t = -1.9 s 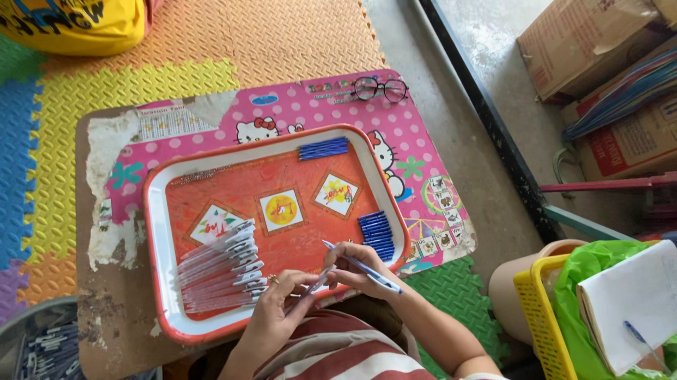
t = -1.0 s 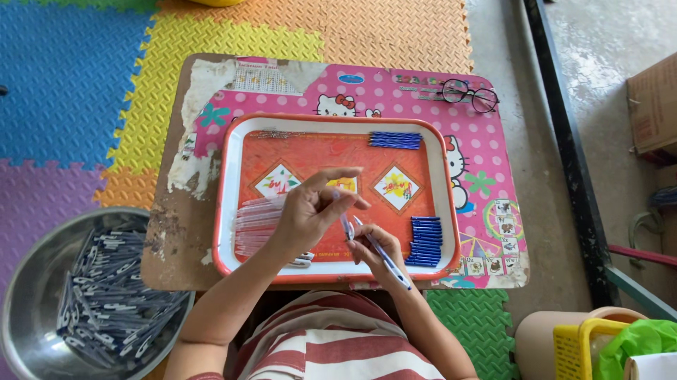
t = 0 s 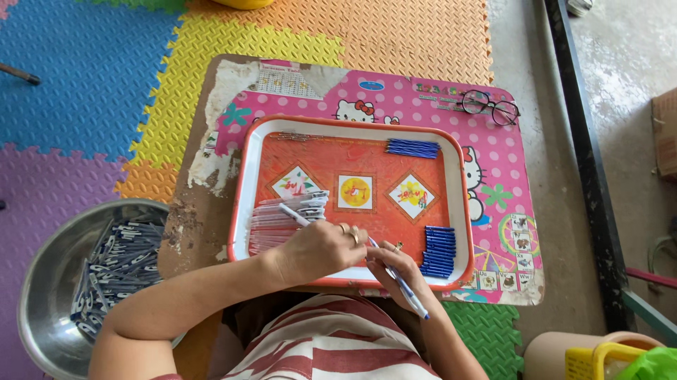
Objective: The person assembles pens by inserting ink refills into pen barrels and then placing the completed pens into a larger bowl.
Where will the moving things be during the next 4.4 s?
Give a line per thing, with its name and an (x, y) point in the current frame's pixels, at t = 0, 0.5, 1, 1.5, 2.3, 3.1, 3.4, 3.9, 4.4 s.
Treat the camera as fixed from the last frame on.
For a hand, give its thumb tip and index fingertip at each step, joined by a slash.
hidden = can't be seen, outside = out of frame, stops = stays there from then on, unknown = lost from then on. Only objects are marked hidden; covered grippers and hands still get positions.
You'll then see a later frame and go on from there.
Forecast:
blue and white pen with pointed tip: (400, 281) (425, 280) (428, 163) (386, 199) (333, 194) (326, 195) (319, 198) (340, 194) (328, 199)
clear pen barrel with white clip: (305, 222) (309, 209) (314, 195) (318, 182) (289, 192) (283, 195) (283, 195) hidden hidden
clear pen barrel with white clip: hidden hidden hidden hidden hidden hidden hidden (87, 252) (236, 209)
thin blue ink refill: (365, 253) (380, 252) (407, 153) hidden hidden hidden hidden hidden hidden
left hand: (360, 243)/(360, 246) (290, 131)/(287, 126) (273, 128)/(287, 115) (286, 173)/(286, 168) (174, 279)/(154, 273) (166, 287)/(168, 279) (170, 283)/(171, 274) (92, 250)/(87, 246) (272, 196)/(285, 175)
right hand: (371, 264)/(359, 254) (390, 265)/(389, 261) (423, 146)/(422, 145) (347, 192)/(346, 177) (318, 189)/(311, 183) (308, 195)/(298, 188) (300, 196)/(293, 191) (323, 174)/(314, 168) (312, 184)/(308, 171)

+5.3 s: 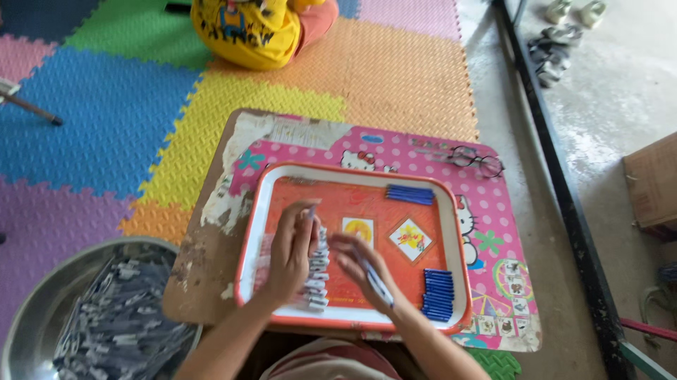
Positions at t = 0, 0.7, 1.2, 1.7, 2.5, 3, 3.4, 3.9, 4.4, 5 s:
blue and white pen with pointed tip: (372, 277) (457, 315) (443, 342) (492, 311) (442, 314) (451, 309) (451, 304) (460, 293) (443, 274) (443, 277)
clear pen barrel with white clip: (311, 216) (394, 267) (407, 305) (381, 256) (379, 284) (389, 284) (395, 288) (386, 282) (397, 285) (392, 285)
blue pen plunger: hidden hidden hidden (390, 223) (391, 248) (401, 255) (409, 260) (401, 250) (406, 255) (411, 262)
left hand: (305, 220)/(316, 201) (367, 259)/(367, 252) (428, 335)/(440, 322) (379, 275)/(389, 254) (372, 286)/(386, 265) (378, 294)/(392, 273) (385, 298)/(398, 276) (378, 287)/(389, 268) (389, 299)/(399, 280) (383, 300)/(395, 282)
right hand: (336, 259)/(335, 236) (431, 281)/(432, 276) (418, 269)/(399, 273) (478, 284)/(436, 277) (405, 297)/(403, 290) (414, 296)/(411, 290) (418, 300)/(413, 291) (445, 275)/(433, 261) (420, 255)/(404, 261) (415, 252)/(403, 262)

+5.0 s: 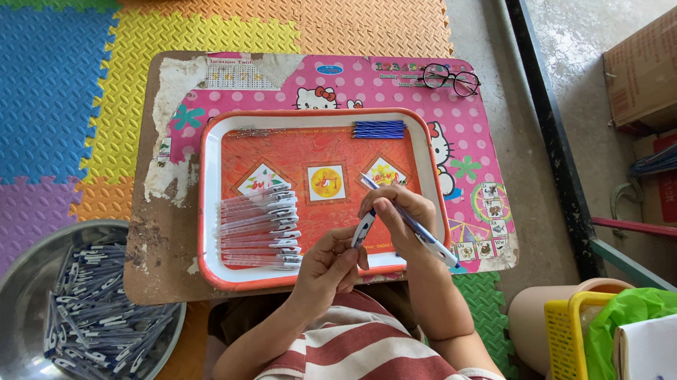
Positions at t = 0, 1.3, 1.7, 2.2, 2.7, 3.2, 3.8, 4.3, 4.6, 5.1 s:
blue and white pen with pointed tip: (410, 222) (421, 213) (423, 223) (424, 228) (429, 233) (419, 275) (380, 270) (379, 268) (378, 250) (414, 232)
clear pen barrel with white clip: (360, 234) (306, 245) (305, 244) (304, 244) (305, 244) (335, 271) (321, 250) (326, 222) (323, 175) (287, 160)
blue pen plunger: (373, 211) (410, 201) (411, 206) (417, 207) (417, 207) (417, 207) (417, 207) (417, 207) (417, 207) hidden
left hand: (352, 252)/(363, 231) (302, 260)/(309, 239) (300, 259)/(307, 240) (300, 259)/(307, 240) (300, 259)/(308, 239) (327, 282)/(333, 268) (304, 244)/(304, 231) (320, 201)/(312, 200) (319, 145)/(307, 140) (299, 155)/(300, 144)
right hand: (376, 199)/(367, 211) (418, 206)/(406, 190) (416, 215)/(406, 203) (402, 222)/(406, 204) (409, 228)/(414, 205) (387, 270)/(386, 247) (347, 268)/(349, 259) (345, 255)/(335, 255) (351, 237)/(343, 219) (390, 213)/(386, 200)

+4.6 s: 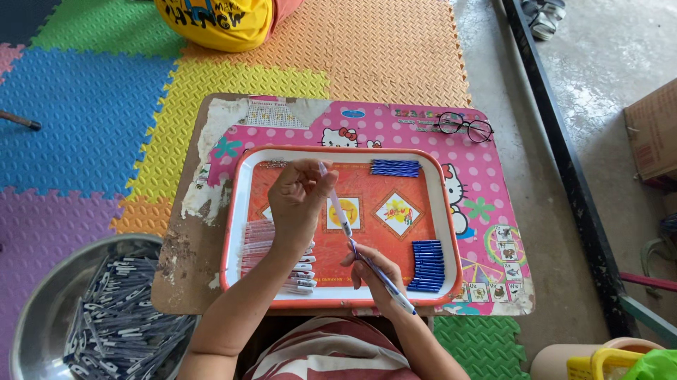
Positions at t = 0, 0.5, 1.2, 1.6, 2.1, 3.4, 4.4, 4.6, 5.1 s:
blue and white pen with pointed tip: (383, 279) (419, 265) (449, 280) (447, 289) (447, 293) (392, 296) (313, 235) (324, 239) (418, 267)
clear pen barrel with white clip: (335, 202) (305, 188) hidden hidden hidden (327, 288) hidden hidden hidden
left hand: (333, 176)/(324, 172) (317, 185)/(319, 175) (257, 193)/(248, 189) (248, 186)/(249, 177) (250, 158)/(263, 149) (311, 294)/(312, 286) (121, 291)/(115, 279) (168, 328)/(143, 312) (119, 286)/(112, 287)
right hand: (358, 264)/(352, 246) (397, 245)/(394, 232) (423, 261)/(425, 249) (423, 271)/(423, 259) (423, 273)/(424, 261) (361, 288)/(363, 282) (302, 223)/(293, 223) (314, 230)/(300, 229) (396, 260)/(388, 256)

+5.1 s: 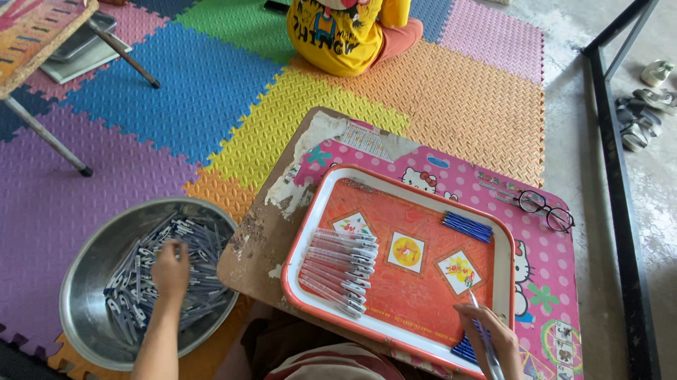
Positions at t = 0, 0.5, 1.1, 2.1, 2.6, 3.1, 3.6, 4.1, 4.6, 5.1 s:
blue and white pen with pointed tip: (484, 336) (470, 339) (493, 331) (501, 346) (499, 326) (505, 349) (511, 347) (502, 323) (533, 300) (497, 318)
clear pen barrel with white clip: (178, 251) (290, 216) (417, 331) (424, 303) (437, 309) (434, 317) (431, 315) (419, 311) (413, 353) (399, 329)
blue pen plunger: hidden hidden hidden (440, 263) (465, 276) (462, 278) (457, 279) (448, 275) (487, 276) (485, 300)
left hand: (185, 245)/(180, 244) (295, 224)/(263, 189) (400, 331)/(405, 328) (430, 320)/(428, 295) (443, 327)/(444, 298) (439, 337)/(441, 305) (437, 334)/(440, 302) (423, 328)/(428, 306) (416, 361)/(426, 350) (401, 338)/(412, 321)
right hand: (461, 320)/(454, 312) (450, 324)/(438, 319) (454, 302)/(455, 296) (462, 314)/(457, 300) (467, 313)/(461, 308) (462, 325)/(462, 319) (460, 319)/(462, 317) (476, 287)/(456, 273) (507, 267)/(488, 264) (488, 305)/(486, 298)

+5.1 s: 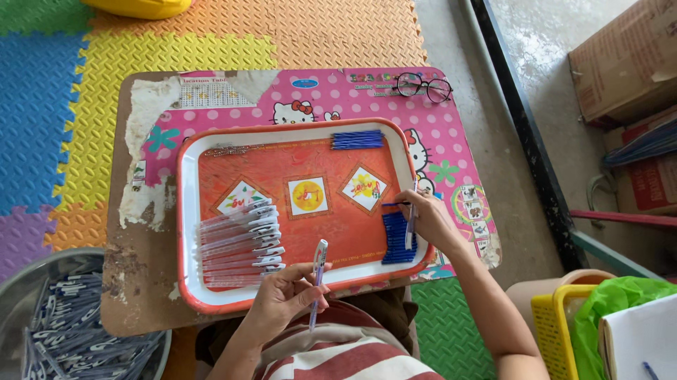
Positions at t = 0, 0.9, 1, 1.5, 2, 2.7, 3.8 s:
blue and white pen with pointed tip: (411, 214) (405, 230) (405, 228) (383, 242) (367, 255) (356, 265) (373, 142)
clear pen barrel with white clip: (317, 283) (311, 278) (313, 275) (315, 254) (291, 205) (277, 258) (213, 239)
thin blue ink refill: hidden hidden hidden hidden (332, 235) (324, 255) (353, 148)
left hand: (321, 292)/(329, 268) (317, 284)/(324, 259) (319, 282)/(325, 259) (291, 240)/(326, 243) (292, 204)/(295, 198) (300, 261)/(303, 260) (210, 241)/(212, 234)
right hand: (400, 206)/(396, 201) (398, 216)/(387, 212) (399, 216)/(388, 211) (353, 235)/(353, 232) (337, 243)/(336, 236) (337, 256)/(336, 251) (365, 141)/(362, 134)

